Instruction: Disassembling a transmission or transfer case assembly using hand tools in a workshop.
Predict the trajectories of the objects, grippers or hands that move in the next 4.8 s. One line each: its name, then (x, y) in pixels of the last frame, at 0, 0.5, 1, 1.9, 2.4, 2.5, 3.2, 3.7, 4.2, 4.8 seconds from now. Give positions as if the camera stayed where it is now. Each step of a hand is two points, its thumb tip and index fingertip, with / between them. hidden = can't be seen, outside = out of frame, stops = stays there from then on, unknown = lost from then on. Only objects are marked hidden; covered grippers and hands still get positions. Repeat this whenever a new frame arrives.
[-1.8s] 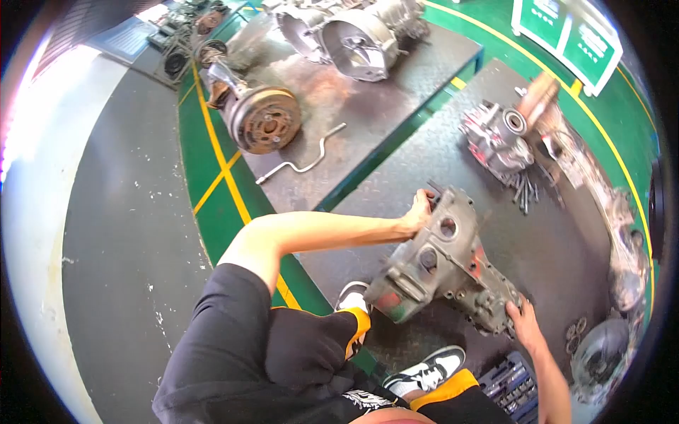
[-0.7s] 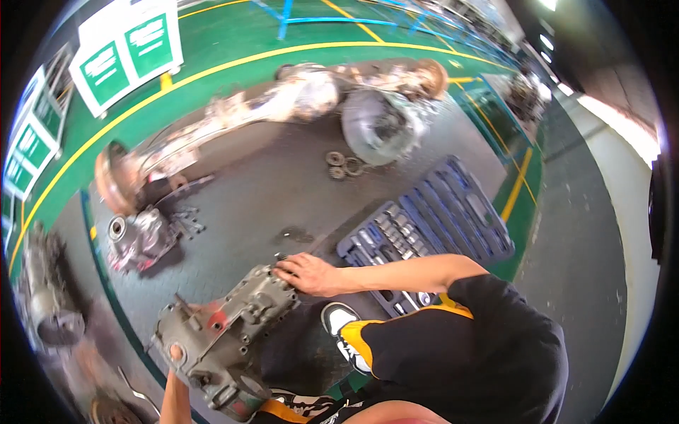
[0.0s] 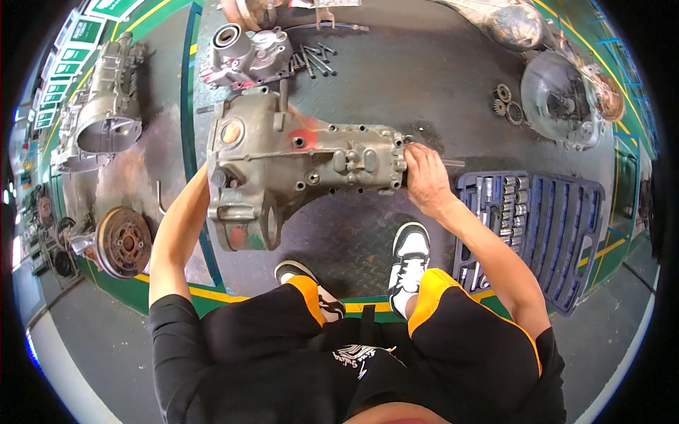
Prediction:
chrome speed handle crank wrench: (160, 204) (160, 204) (160, 204) (183, 225) (147, 220) (134, 220) (144, 213) (158, 213) (158, 223) (153, 222)
long dark steel bolt: hidden hidden hidden hidden hidden hidden (312, 51) (329, 89) (346, 101) (350, 111)
left hand: (263, 138)/(269, 135) (247, 121)/(254, 116) (229, 122)/(221, 98) (183, 231)/(175, 227) (148, 220)/(150, 224) (135, 215)/(142, 219) (116, 192)/(117, 220) (151, 186)/(146, 208) (150, 196)/(148, 214) (133, 198)/(131, 222)
right hand: (408, 170)/(404, 147) (409, 160)/(399, 124) (386, 180)/(399, 125) (539, 201)/(551, 182) (378, 50)/(384, 42) (364, 51)/(368, 46) (320, 42)/(322, 52) (358, 85)/(354, 81) (362, 94)/(359, 102) (365, 104)/(367, 103)

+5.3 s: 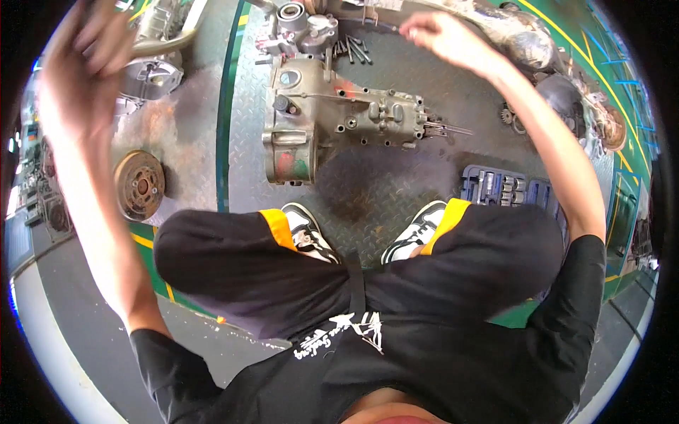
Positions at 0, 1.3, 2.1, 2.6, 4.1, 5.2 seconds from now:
chrome speed handle crank wrench: (149, 47) (407, 63) (403, 56) (466, 42) (465, 67) (428, 61)

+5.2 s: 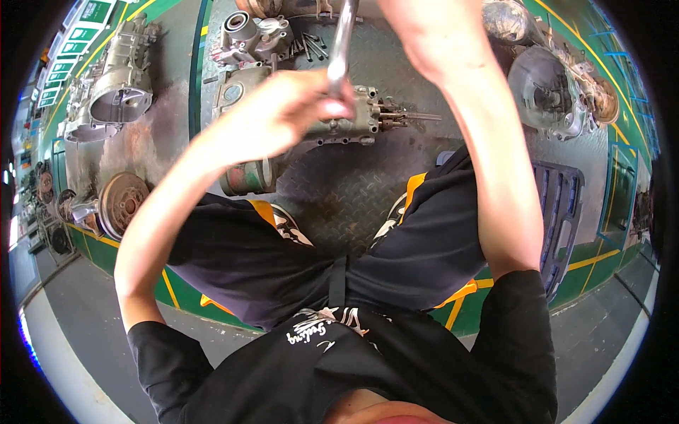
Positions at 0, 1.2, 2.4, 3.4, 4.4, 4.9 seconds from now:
chrome speed handle crank wrench: (339, 58) (433, 40) (367, 68) (320, 65) (403, 61) (309, 31)
left hand: (364, 96)/(365, 94) (455, 54)/(447, 62) (435, 49)/(428, 57) (326, 86)/(321, 77) (405, 97)/(412, 88) (322, 13)/(319, 6)

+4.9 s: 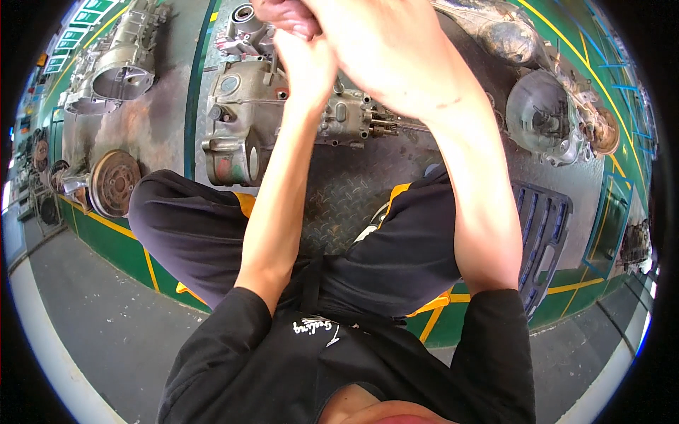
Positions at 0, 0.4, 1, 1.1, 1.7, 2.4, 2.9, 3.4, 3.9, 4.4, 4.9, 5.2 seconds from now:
chrome speed handle crank wrench: (292, 37) (377, 70) (395, 61) (353, 77) (368, 74) (285, 55) (303, 74) (332, 70) (362, 68) (287, 64) (278, 60) (274, 63)
left hand: (313, 17)/(312, 10) (390, 97)/(389, 81) (394, 93)/(401, 66) (345, 106)/(349, 89) (369, 105)/(378, 83) (294, 65)/(290, 60) (316, 91)/(307, 78) (335, 101)/(346, 91) (363, 107)/(364, 87) (286, 47)/(293, 50) (305, 58)/(304, 61) (298, 55)/(299, 44)
right hand: outside/(268, 17) outside outside unknown

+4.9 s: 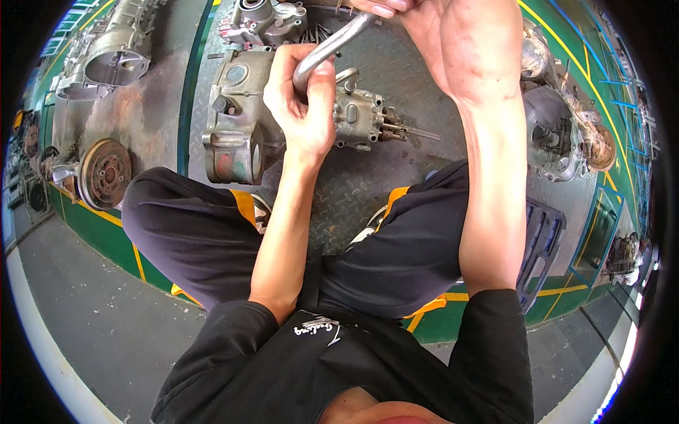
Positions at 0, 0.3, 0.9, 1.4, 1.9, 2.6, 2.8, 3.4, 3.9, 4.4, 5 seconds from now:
chrome speed handle crank wrench: (308, 66) (298, 67) (292, 77) (287, 76) (318, 55) (69, 122) (70, 128) (82, 122) (93, 127) (86, 108) (89, 104)
long dark steel bolt: hidden hidden hidden hidden hidden hidden (344, 40) (346, 48) (322, 80) (323, 88) (322, 89)
left hand: (324, 61)/(322, 63) (314, 55)/(316, 44) (299, 60)/(321, 60) (290, 59)/(316, 52) (327, 61)/(356, 69) (62, 117)/(63, 107) (62, 119)/(64, 111) (59, 117)/(65, 99) (53, 107)/(70, 103) (39, 102)/(71, 99) (36, 101)/(59, 119)

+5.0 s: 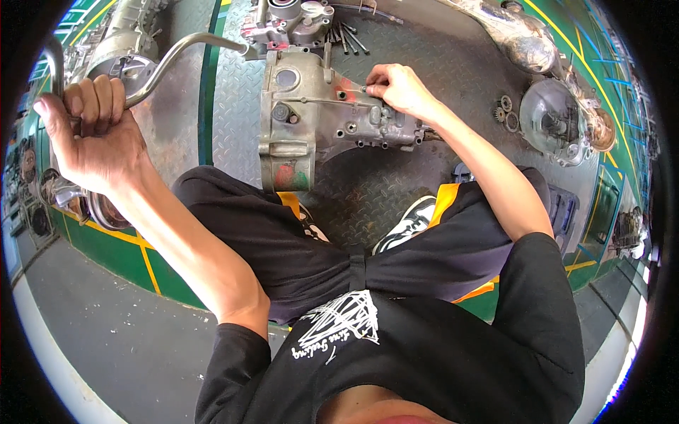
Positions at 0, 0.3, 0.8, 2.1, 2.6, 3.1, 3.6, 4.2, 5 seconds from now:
chrome speed handle crank wrench: (122, 103) (200, 67) (406, 52) (401, 83) (362, 116) (425, 100) (386, 73) (406, 63) (432, 50)
left hand: (44, 99)/(78, 123) (105, 31)/(141, 74) (391, 36)/(387, 70) (377, 44)/(367, 50) (367, 148)/(350, 145) (439, 130)/(428, 126) (359, 34)/(350, 29) (316, 42)/(311, 64) (454, 85)/(433, 87)
right hand: (370, 88)/(370, 84) (376, 72)/(376, 67) outside (444, 28)/(428, 111) (528, 39)/(475, 98) (428, 76)/(386, 125) (444, 71)/(406, 112) (412, 108)/(388, 131) outside/(474, 21)

